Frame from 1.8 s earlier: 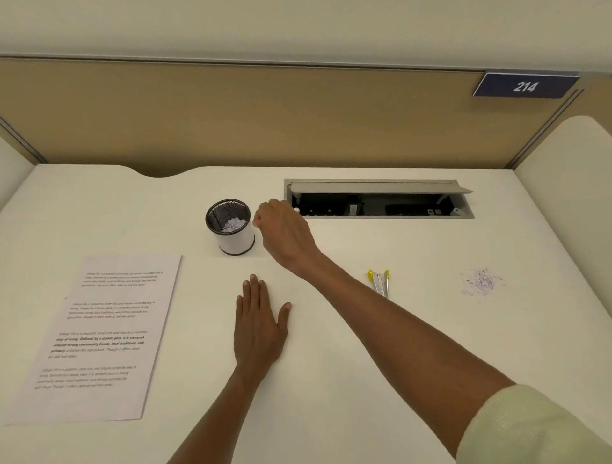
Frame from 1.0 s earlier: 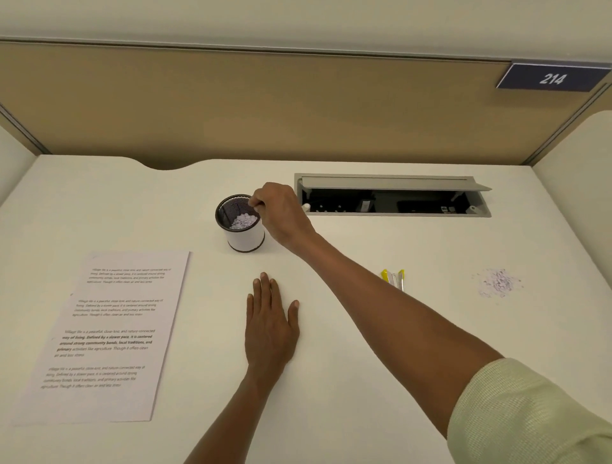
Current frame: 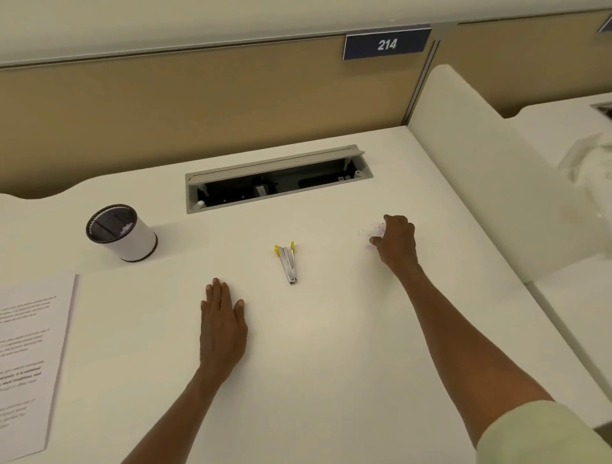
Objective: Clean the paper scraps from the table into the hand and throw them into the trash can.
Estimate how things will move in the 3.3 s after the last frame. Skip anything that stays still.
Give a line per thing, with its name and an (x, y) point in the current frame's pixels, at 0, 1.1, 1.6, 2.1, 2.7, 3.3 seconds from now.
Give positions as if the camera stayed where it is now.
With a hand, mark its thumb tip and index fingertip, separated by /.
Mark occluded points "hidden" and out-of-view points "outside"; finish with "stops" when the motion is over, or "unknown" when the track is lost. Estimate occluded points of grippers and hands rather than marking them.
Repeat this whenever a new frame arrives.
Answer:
pinch of paper scraps: hidden hidden (366, 224) (260, 218) (109, 216) hidden
left hand: (235, 303)/(219, 285) (239, 305)/(222, 287) (235, 305)/(219, 286) (194, 304)/(176, 286) (183, 309)/(170, 291) (183, 309)/(169, 291)
right hand: (377, 239)/(388, 220) (383, 235)/(379, 236) (366, 224)/(366, 222) (261, 219)/(258, 217) (109, 214)/(111, 212) (120, 203)/(117, 209)

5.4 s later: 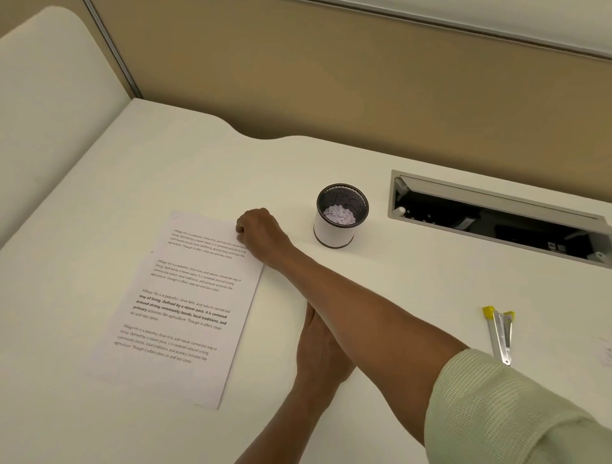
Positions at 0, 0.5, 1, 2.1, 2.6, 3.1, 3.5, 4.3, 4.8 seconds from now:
right hand: (252, 235)/(251, 235) (248, 228)/(246, 232) (314, 208)/(310, 219) (384, 205)/(393, 228) (563, 303)/(558, 320) outside outside outside outside

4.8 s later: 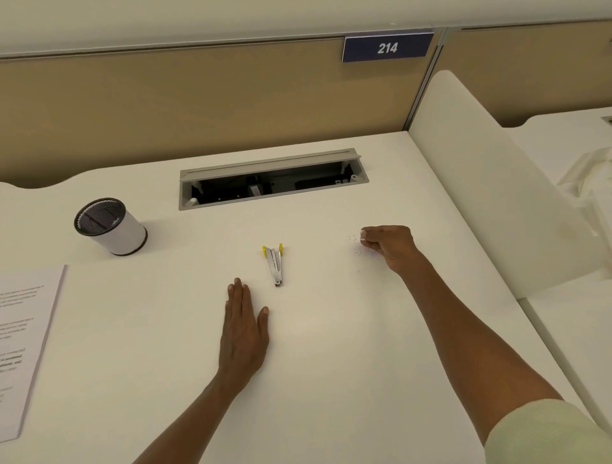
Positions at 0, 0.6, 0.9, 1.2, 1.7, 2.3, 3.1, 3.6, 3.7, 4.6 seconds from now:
pinch of paper scraps: (363, 235) (263, 207) (158, 204) (98, 201) hidden hidden hidden hidden hidden hidden
left hand: (263, 309)/(242, 287) (185, 304)/(162, 287) (182, 305)/(160, 289) (182, 304)/(161, 288) (183, 303)/(161, 290) (181, 303)/(161, 288) (180, 302)/(160, 289) (168, 287)/(156, 277) (183, 279)/(180, 268) (274, 253)/(289, 251)
right hand: (362, 238)/(363, 234) (265, 212)/(260, 206) (159, 208)/(157, 205) (98, 205)/(98, 201) (112, 201)/(108, 204) (106, 207)/(105, 210) (103, 209)/(98, 212) (210, 208)/(199, 207) (251, 216)/(241, 215) (361, 263)/(368, 248)

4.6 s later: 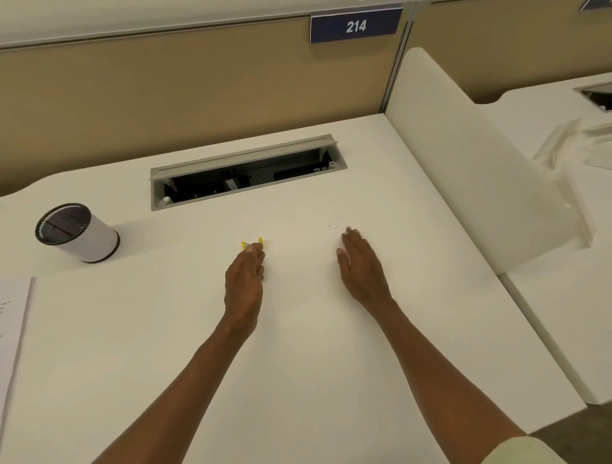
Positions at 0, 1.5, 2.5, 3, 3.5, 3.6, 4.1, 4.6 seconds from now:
small heap of paper scraps: (345, 238) (345, 238) hidden hidden hidden hidden (291, 260) (285, 266)
left hand: (250, 248)/(266, 245) (261, 250)/(283, 253) (266, 251)/(295, 255) (258, 250)/(290, 254) (253, 253)/(285, 257) (254, 253)/(285, 257) (265, 236)/(307, 235) (285, 243)/(307, 226)
right hand: (342, 251)/(349, 236) (361, 240)/(355, 229) (357, 247)/(346, 250) (345, 240)/(351, 250) (354, 236)/(348, 242) (354, 236)/(346, 236) (290, 258)/(283, 250) (290, 241)/(284, 242)

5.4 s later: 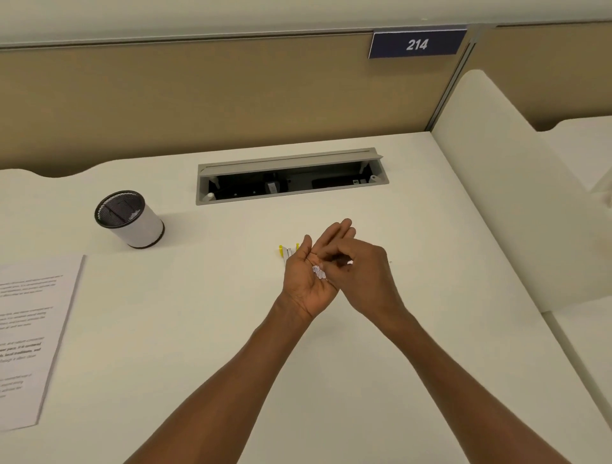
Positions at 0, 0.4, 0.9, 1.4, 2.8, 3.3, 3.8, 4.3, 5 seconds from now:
small heap of paper scraps: (319, 273) (307, 279) (301, 281) (300, 282) (308, 289) (314, 279) (314, 279) (308, 280) (306, 282)
left hand: (315, 239)/(348, 231) (302, 245)/(334, 239) (300, 247)/(330, 241) (298, 248)/(328, 242) (304, 254)/(336, 251) (305, 249)/(340, 244) (308, 247)/(341, 241) (305, 249)/(333, 242) (304, 249)/(332, 244)
right hand: (328, 263)/(319, 256) (387, 276)/(403, 262) (352, 268)/(384, 251) (353, 271)/(368, 247) (369, 261)/(369, 257) (328, 268)/(314, 266) (326, 271)/(314, 269) (350, 263)/(345, 253) (390, 263)/(379, 256)

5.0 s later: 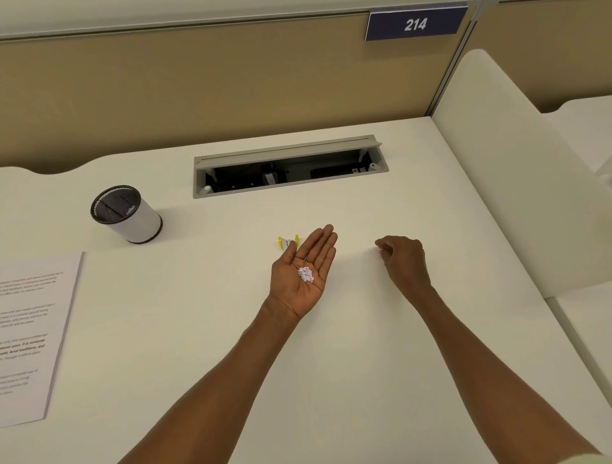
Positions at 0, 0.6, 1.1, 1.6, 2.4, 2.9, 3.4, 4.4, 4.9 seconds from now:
small heap of paper scraps: (305, 274) (305, 275) (312, 275) (312, 276) (316, 271) (314, 273) (303, 276) (301, 278) (293, 279)
left hand: (302, 241)/(331, 235) (303, 242)/(331, 237) (309, 242)/(338, 237) (311, 243)/(339, 238) (312, 241)/(344, 234) (312, 240)/(338, 235) (301, 243)/(328, 238) (298, 245)/(326, 239) (290, 247)/(319, 236)
right hand: (390, 252)/(379, 245) (357, 266)/(371, 242) (383, 268)/(381, 275) (379, 258)/(374, 262) (327, 262)/(316, 260) (339, 247)/(334, 237) (394, 251)/(390, 251) (385, 242)/(387, 246) (300, 266)/(297, 267)

